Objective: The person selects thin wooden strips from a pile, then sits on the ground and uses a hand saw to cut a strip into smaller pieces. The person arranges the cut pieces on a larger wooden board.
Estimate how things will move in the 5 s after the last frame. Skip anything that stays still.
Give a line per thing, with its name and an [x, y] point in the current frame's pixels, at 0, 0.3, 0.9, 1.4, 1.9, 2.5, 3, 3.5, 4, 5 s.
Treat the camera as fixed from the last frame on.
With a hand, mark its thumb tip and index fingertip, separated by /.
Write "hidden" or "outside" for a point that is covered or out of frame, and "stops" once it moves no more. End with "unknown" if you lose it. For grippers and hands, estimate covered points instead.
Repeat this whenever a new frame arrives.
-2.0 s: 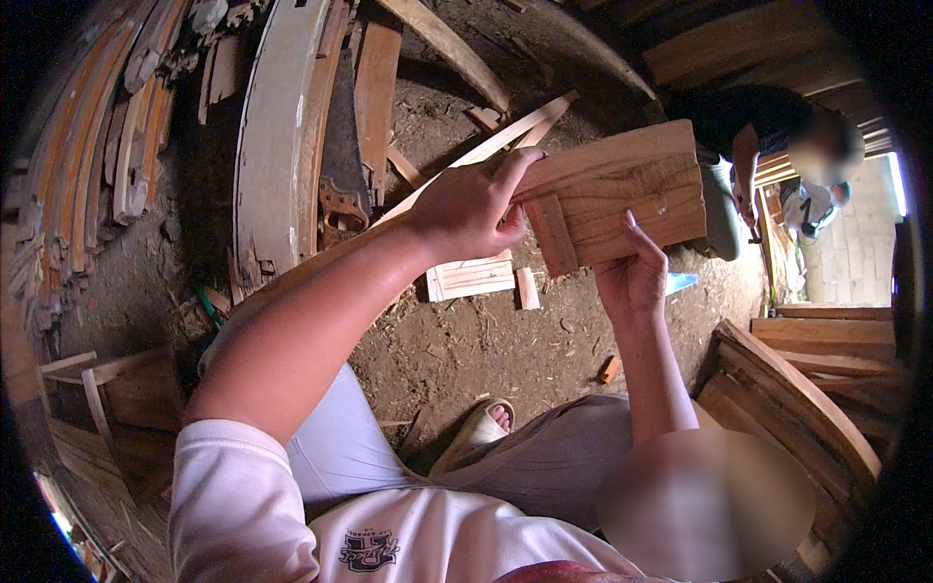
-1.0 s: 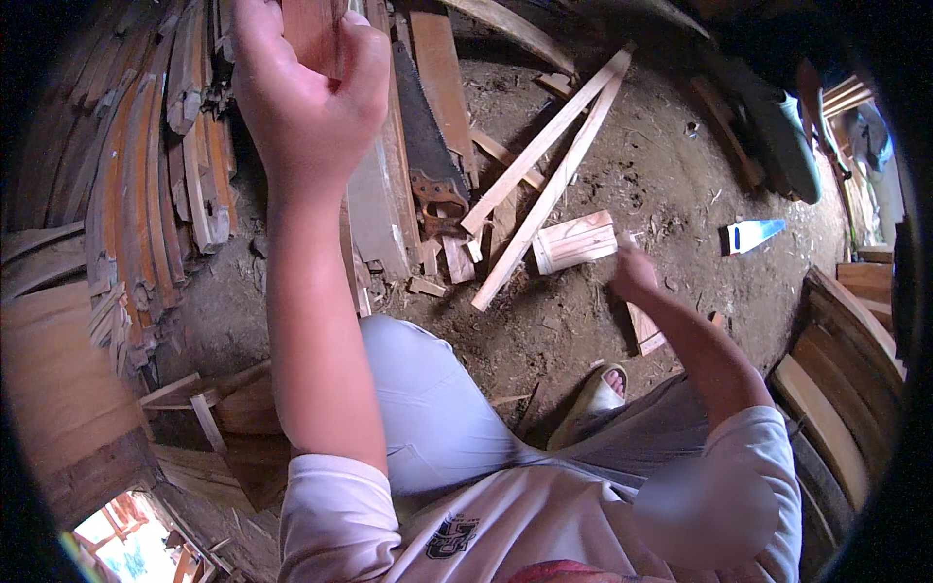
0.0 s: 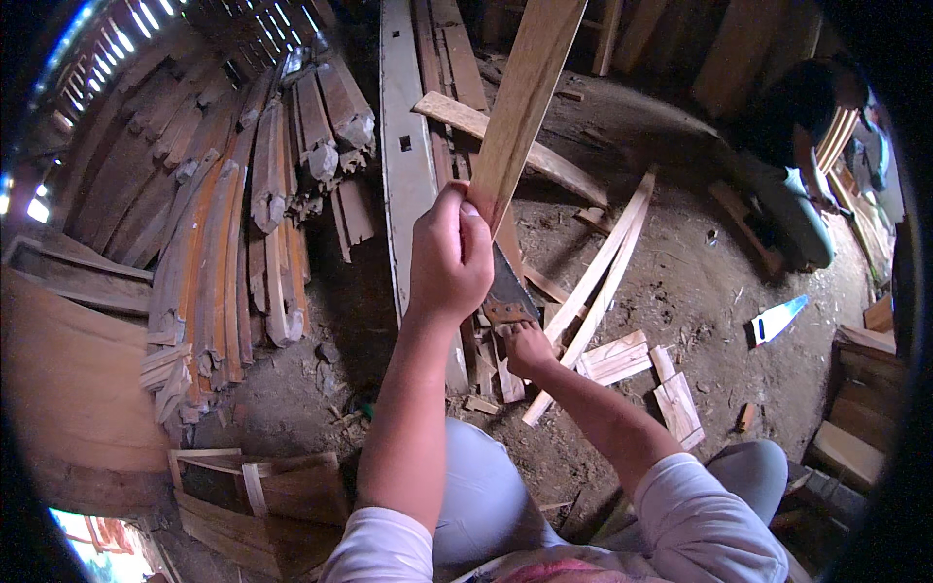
long thin wooden strip: [491, 197] [510, 210] [530, 286] [564, 292] [621, 261] [638, 278] [634, 281] [627, 287] [641, 292] [635, 288]
small wooden panel with cleat: [679, 410] [679, 410] [679, 410] [697, 404] [747, 305] [756, 284] [754, 281] [748, 283] [733, 282] [740, 277]
pale wooden slat: [601, 262] [632, 257] [644, 348] stops
left hand: [468, 207]/[478, 205] [493, 200]/[513, 207] [559, 245]/[561, 258] [592, 253]/[591, 263] [622, 273]/[622, 275] [637, 291]/[638, 287] [642, 296]/[638, 291] [646, 308]/[638, 290] [644, 308]/[641, 279] [639, 303]/[634, 268]
right hand: [513, 352]/[510, 337] [534, 339]/[531, 325] [648, 373]/[655, 365] [665, 385]/[680, 375] [751, 261]/[744, 250] [782, 257]/[775, 240] stops

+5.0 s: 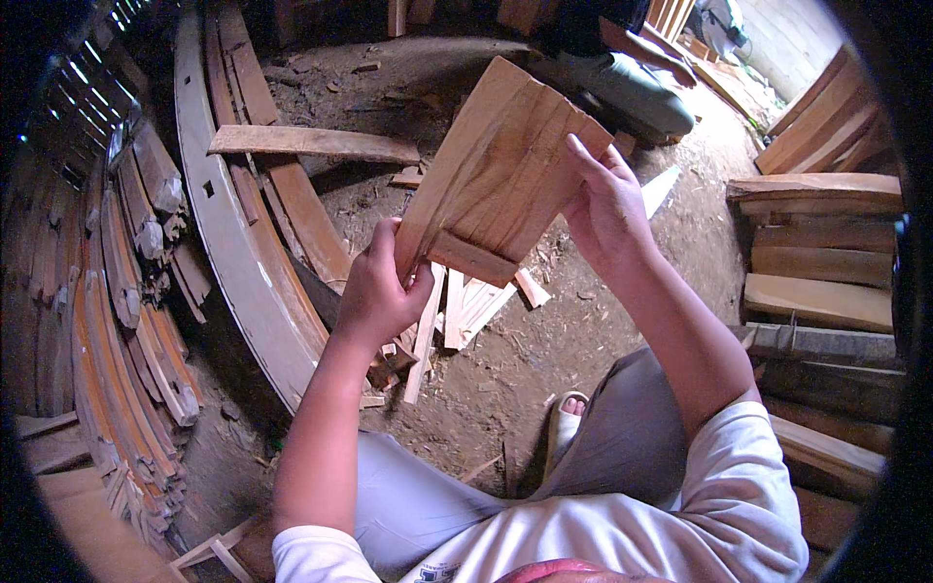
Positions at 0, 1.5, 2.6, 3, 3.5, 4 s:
long thin wooden strip: [413, 245] [422, 236] [332, 222] [295, 233] [291, 221] [276, 206]
small wooden panel with cleat: [519, 184] [532, 176] [582, 278] [508, 305] stops
hand saw with wooden handle: [324, 297] [324, 297] [324, 297] [330, 347] [321, 336] [328, 304]
left hand: [423, 258]/[403, 226] [434, 258]/[410, 222] [354, 218]/[342, 200] [305, 245]/[296, 221] [297, 232]/[295, 236] [283, 217]/[282, 216]
right hand: [575, 136]/[566, 124] [588, 135]/[579, 120] [620, 250]/[628, 248] [394, 378]/[379, 362] [393, 359]/[390, 349] [481, 313]/[486, 300]

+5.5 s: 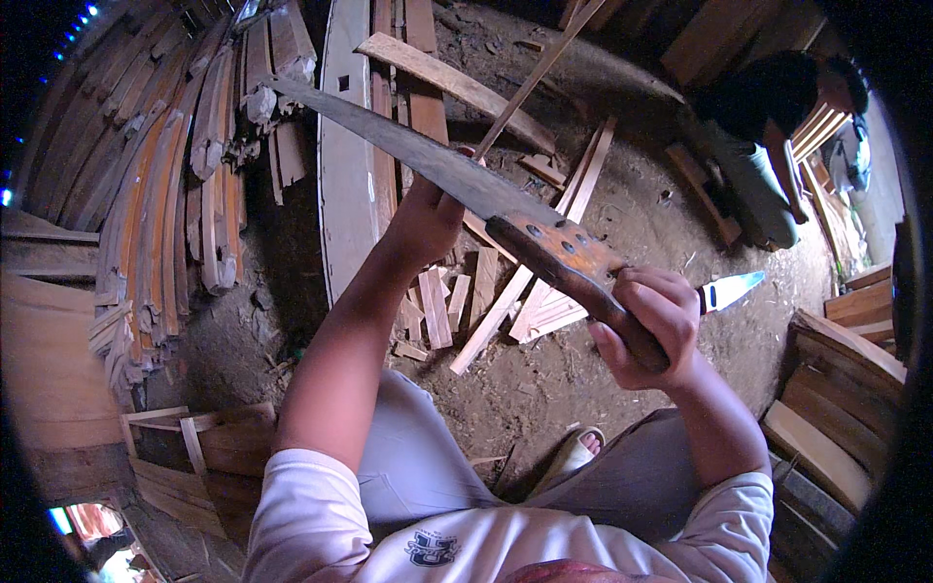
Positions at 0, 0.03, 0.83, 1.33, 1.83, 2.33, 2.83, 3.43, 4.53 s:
long thin wooden strip: [483, 150] [483, 150] [441, 136] [456, 158] [468, 151] [441, 200] [365, 271] [364, 282] [365, 283]
hand saw with wooden handle: [474, 187] [475, 186] [509, 201] [654, 159] [660, 134] [601, 152] [433, 208] [406, 228] [410, 234]
left hand: [466, 191]/[467, 168] [466, 190]/[468, 168] [435, 146]/[450, 161] [466, 161]/[464, 164] [482, 157]/[465, 165] [438, 204]/[426, 205] [430, 227]/[414, 221] [433, 243]/[418, 243] [422, 251]/[417, 249]
right hand: [589, 321]/[619, 317] [589, 321]/[619, 316] [646, 349]/[663, 337] [737, 335]/[711, 308] [754, 311]/[712, 297] [706, 286]/[686, 299] [532, 284]/[529, 292] [507, 310]/[512, 317] [494, 299]/[496, 315]

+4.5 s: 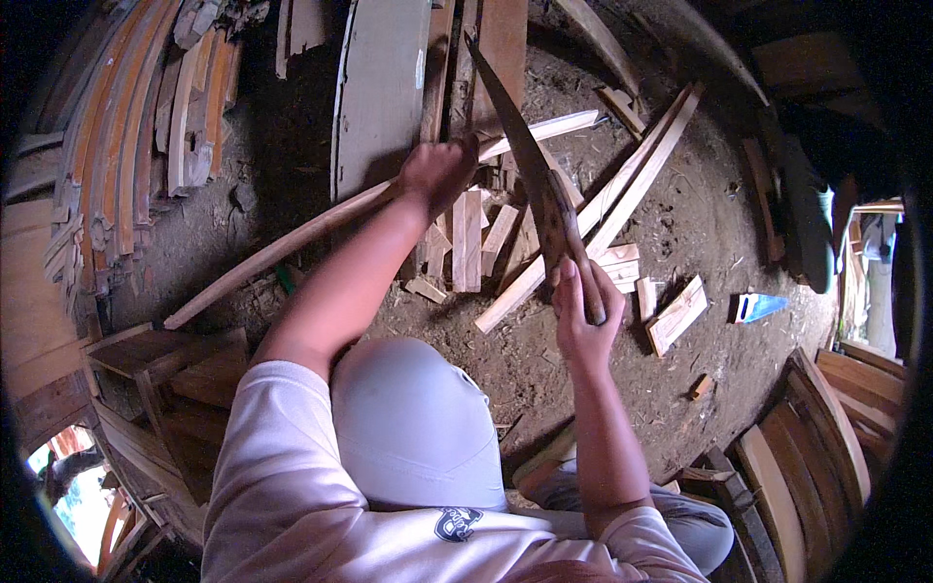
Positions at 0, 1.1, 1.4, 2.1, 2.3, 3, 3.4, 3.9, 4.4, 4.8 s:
long thin wooden strip: [379, 194] [391, 186] [391, 185] [394, 185] [393, 184] [396, 170] [353, 184] outside [363, 246] [313, 288]
hand saw with wooden handle: [535, 172] [528, 148] [528, 151] [533, 167] [529, 164] [564, 184] [700, 152] [793, 53] [733, 54] [462, 168]
left hand: [463, 166]/[456, 161] [486, 164]/[485, 153] [483, 161]/[486, 152] [482, 167]/[482, 161] [479, 159]/[480, 153] [489, 148]/[480, 133] [472, 109]/[446, 99] outside [450, 90]/[407, 96] [363, 193]/[332, 204]
right hand: [568, 265]/[561, 283] [550, 235]/[545, 255] [551, 237]/[544, 255] [555, 250]/[547, 272] [550, 257]/[545, 281] [591, 319]/[588, 335] [714, 323]/[689, 347] [811, 397]/[761, 393] [796, 393]/[747, 327] [598, 314]/[610, 315]

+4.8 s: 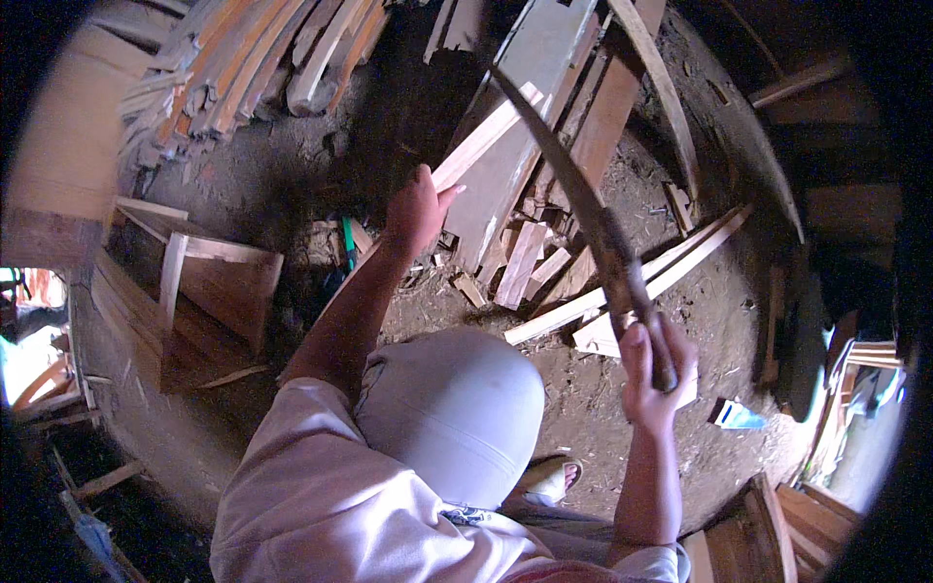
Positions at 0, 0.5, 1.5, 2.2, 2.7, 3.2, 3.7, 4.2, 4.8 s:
long thin wooden strip: [379, 245] [391, 245] [394, 261] [405, 248] [406, 249] [406, 251] [404, 250] [399, 251] [387, 251]
hand saw with wooden handle: [576, 189] [452, 176] [438, 179] [449, 174] [441, 171] [444, 176] [479, 210] [458, 190] [462, 185]
left hand: [460, 186]/[429, 183] [428, 167]/[426, 190] [415, 177]/[417, 183] [440, 179]/[441, 191] [438, 180]/[442, 190] [440, 185]/[441, 196] stops
right hand: [637, 329]/[641, 338] [501, 245]/[516, 257] [460, 231]/[469, 230] [488, 219]/[500, 194] [494, 219]/[489, 186] [484, 221]/[479, 186] [549, 299]/[543, 261] [522, 275]/[514, 233] [523, 268]/[514, 225]

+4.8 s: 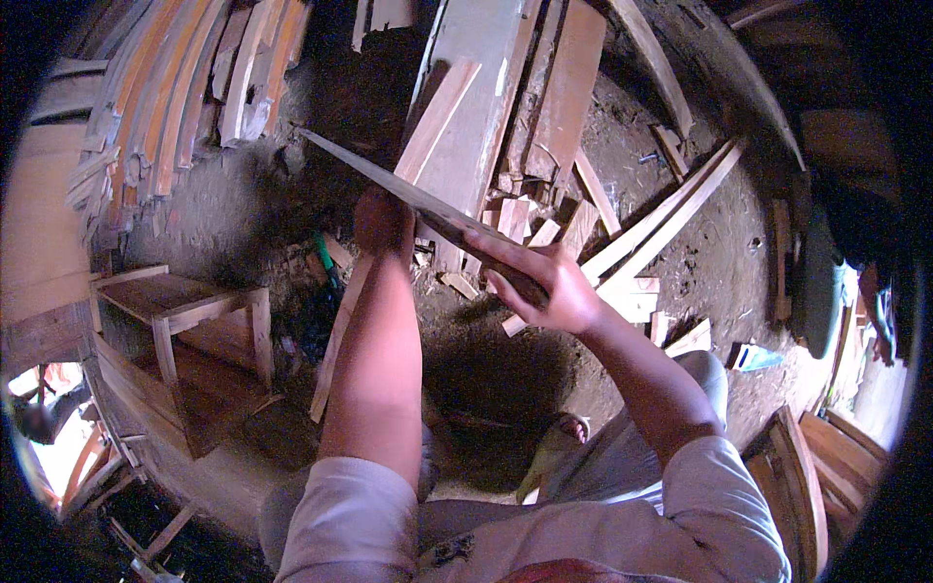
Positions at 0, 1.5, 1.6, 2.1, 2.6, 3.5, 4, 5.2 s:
hand saw with wooden handle: [415, 200] [454, 224] [441, 210] [471, 232] [436, 205] [485, 230] [483, 232] [405, 186]
right hand: [503, 275]/[483, 235] [569, 326]/[549, 284] [541, 302]/[518, 260] [585, 331]/[569, 289] [544, 300]/[524, 260] [596, 332]/[582, 292] [577, 316]/[563, 276] [448, 227]/[439, 183]

